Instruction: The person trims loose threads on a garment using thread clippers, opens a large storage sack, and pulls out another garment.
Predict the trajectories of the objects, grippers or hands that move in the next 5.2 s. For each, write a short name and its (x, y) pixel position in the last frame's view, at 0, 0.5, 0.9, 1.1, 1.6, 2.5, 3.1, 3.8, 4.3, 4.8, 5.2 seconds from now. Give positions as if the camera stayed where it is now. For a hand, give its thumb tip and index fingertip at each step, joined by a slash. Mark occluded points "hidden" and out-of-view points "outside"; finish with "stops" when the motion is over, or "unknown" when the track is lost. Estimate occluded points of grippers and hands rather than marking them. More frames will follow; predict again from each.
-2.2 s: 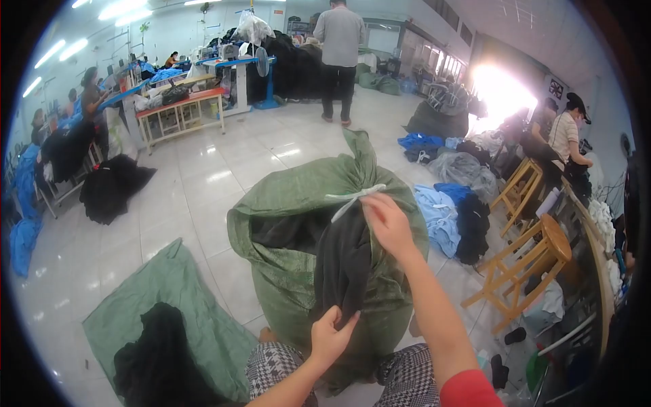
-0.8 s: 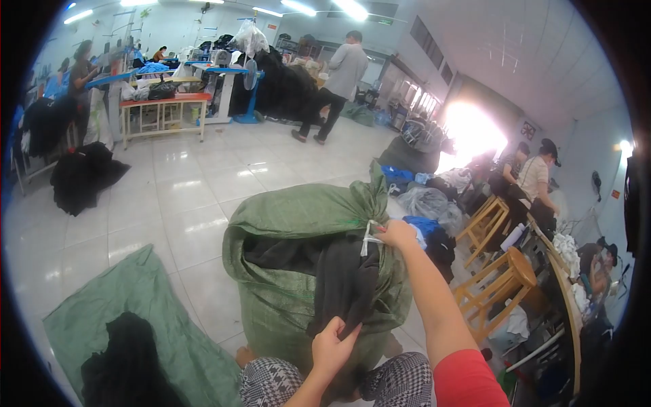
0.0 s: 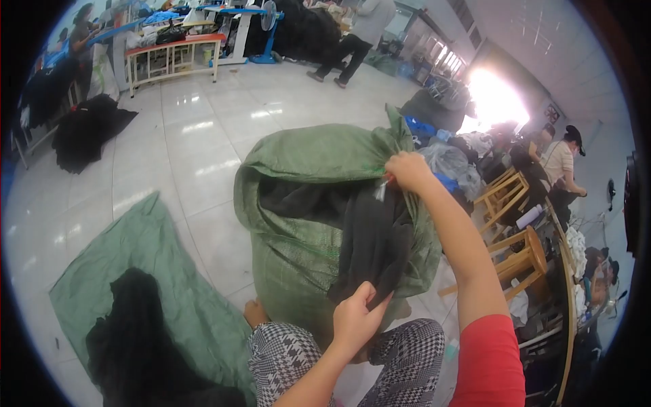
white plastic tie string: (382, 187) (409, 155) (420, 161) (420, 155) (439, 149) (414, 166) (407, 162) (411, 166) (408, 169) (394, 162) (377, 150)
red thread clippers: (389, 176) (409, 161) (442, 153) (445, 147) (450, 154) (431, 157) (415, 160) (421, 158) (425, 156) (386, 129) (380, 118)
right hand: (397, 174)/(393, 173) (414, 156)/(418, 157) (435, 152)/(440, 155) (441, 145)/(446, 150) (442, 158)/(435, 165) (410, 110)/(407, 115) (410, 167)/(416, 171) (419, 151)/(421, 154) (419, 166)/(425, 170) (384, 142)/(390, 145) (376, 124)/(382, 131)

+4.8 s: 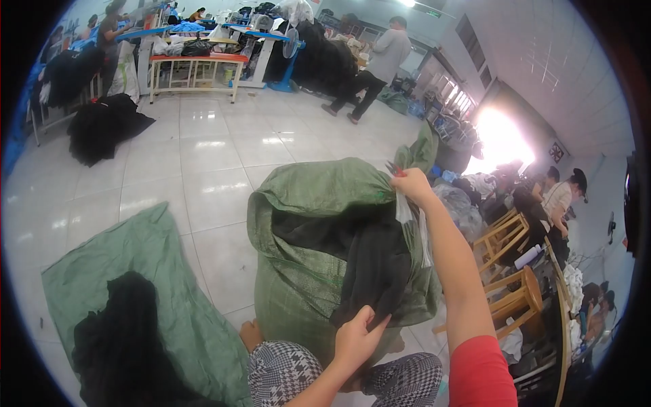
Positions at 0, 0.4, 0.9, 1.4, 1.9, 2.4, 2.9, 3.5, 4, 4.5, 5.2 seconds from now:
white plastic tie string: (402, 203) (387, 191) (393, 197) (359, 224) (354, 235) (361, 232) (355, 235) (411, 205) (427, 194) (414, 192) (416, 210)
black hoodie with red lettering: (374, 273) (373, 269) (374, 270) (373, 271) (374, 274) (375, 273) (371, 287) (377, 273) stops
red thread clippers: (397, 171) (392, 161) (419, 186) (387, 183) (408, 205) (395, 176) (378, 232) hidden hidden hidden hidden
right hand: (394, 183)/(399, 186) (388, 166)/(393, 173) (412, 186)/(409, 194) (380, 194)/(392, 188) (399, 215)/(399, 208) (391, 188)/(389, 185) (380, 241)/(379, 239) (435, 234)/(431, 228) (493, 174)/(491, 177) (491, 127)/(490, 126) (470, 258)/(469, 260)

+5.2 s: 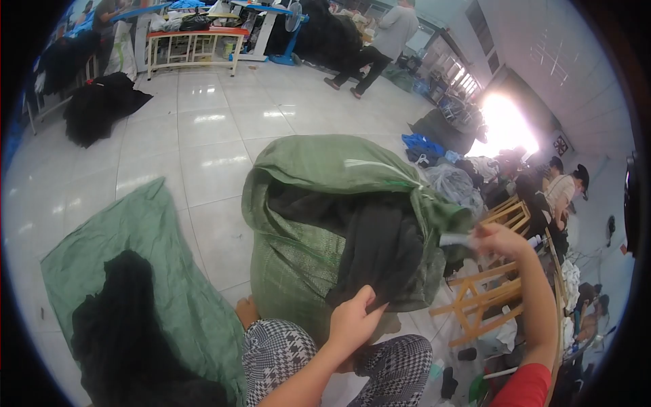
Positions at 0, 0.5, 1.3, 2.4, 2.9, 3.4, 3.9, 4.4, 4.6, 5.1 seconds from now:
white plastic tie string: (421, 188) (426, 196) (396, 182) (401, 180) (409, 175) (399, 178) (434, 190) (426, 185) (424, 173) (426, 188)
red thread clippers: hidden hidden (410, 186) hidden (421, 185) (412, 186) (422, 186) (434, 187) (424, 195) (421, 198)
right hand: (474, 244)/(473, 245) (484, 280)/(484, 277) (415, 188)/(415, 184) (421, 196)/(419, 191) (426, 189)/(424, 180) (413, 190)/(416, 189) (440, 194)/(439, 199) (436, 185)/(443, 184) (431, 196)/(437, 192) (493, 187)/(492, 185)

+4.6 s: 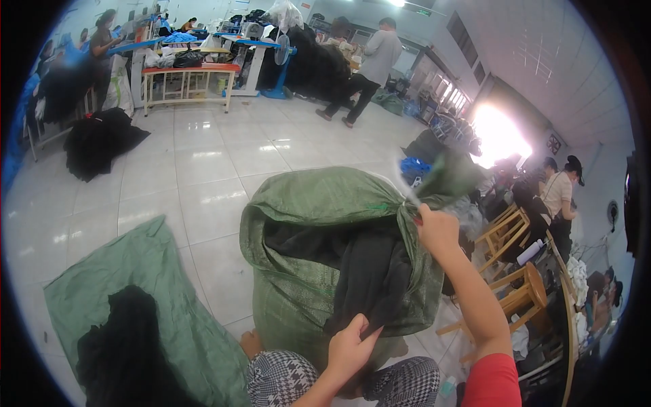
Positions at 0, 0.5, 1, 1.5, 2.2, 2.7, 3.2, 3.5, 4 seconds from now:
large green woven sack: (334, 270) (337, 268) (335, 269) (345, 279) (359, 305) (359, 305) (376, 299) (390, 300) (370, 285)
white plastic tie string: (413, 199) (416, 213) (414, 249) stops
black hoodie with red lettering: (370, 282) (370, 279) (369, 278) (367, 278) (369, 268) (376, 278) (356, 273) (356, 273) hidden
red thread clippers: (418, 219) (416, 223) (413, 226) (411, 230) (428, 370) (402, 382) (430, 352) (445, 403) (445, 403)
left hand: (381, 327)/(363, 333) (380, 326)/(361, 333) (380, 327)/(362, 332) (378, 326)/(362, 332) (367, 322)/(361, 313) (392, 347)/(383, 335) (377, 279)/(372, 273) (396, 313)/(394, 291) (379, 283)/(370, 264)
right hand: (421, 222)/(427, 217) (483, 204)/(482, 201) (493, 289)/(495, 292) (418, 237)/(425, 239) (444, 372)/(438, 380) (452, 386)/(442, 388) (466, 352)/(456, 353) (405, 394)/(403, 394) (428, 401)/(433, 401)

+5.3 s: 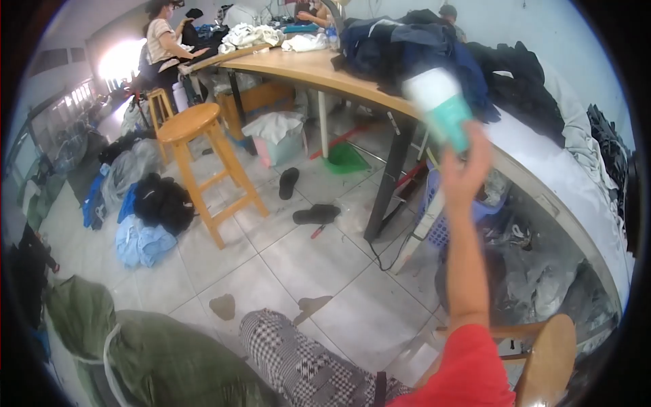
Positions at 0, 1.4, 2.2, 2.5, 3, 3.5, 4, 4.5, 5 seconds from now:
large green woven sack: hidden (161, 389) (157, 391) (162, 392) (151, 368) (152, 405) outside stops
black hoodie with red lettering: (136, 398) (136, 398) (136, 398) (136, 398) (136, 398) (124, 398) outside outside outside
red thread clippers: (317, 232) (317, 232) (318, 236) (313, 256) (327, 303) (307, 292) (248, 332) outside outside

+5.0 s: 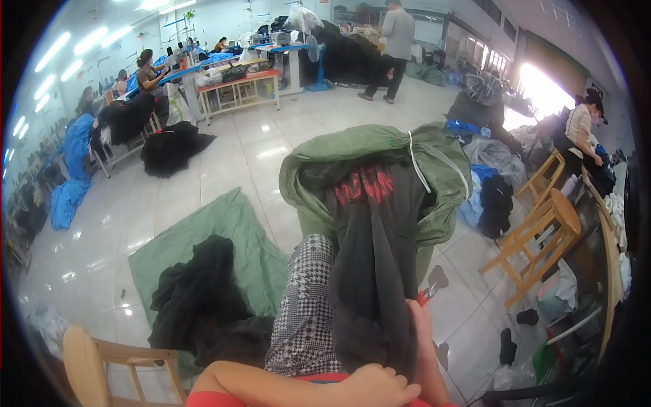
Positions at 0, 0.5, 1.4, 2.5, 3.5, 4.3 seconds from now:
black hoodie with red lettering: (374, 259) (367, 241) (381, 242) (519, 336) (346, 241) (378, 258)
red thread clippers: (426, 295) (444, 260) (428, 256) hidden hidden (476, 271)
left hand: (398, 402)/(395, 395) (342, 199)/(331, 194) (359, 291)/(363, 280) (452, 350)/(466, 325) (232, 259)/(255, 268) (281, 289)/(287, 280)
right hand: (403, 300)/(401, 287) (437, 253)/(434, 255) (406, 260)/(416, 263) (554, 312)/(552, 312) (421, 214)/(422, 213) (472, 271)/(470, 269)

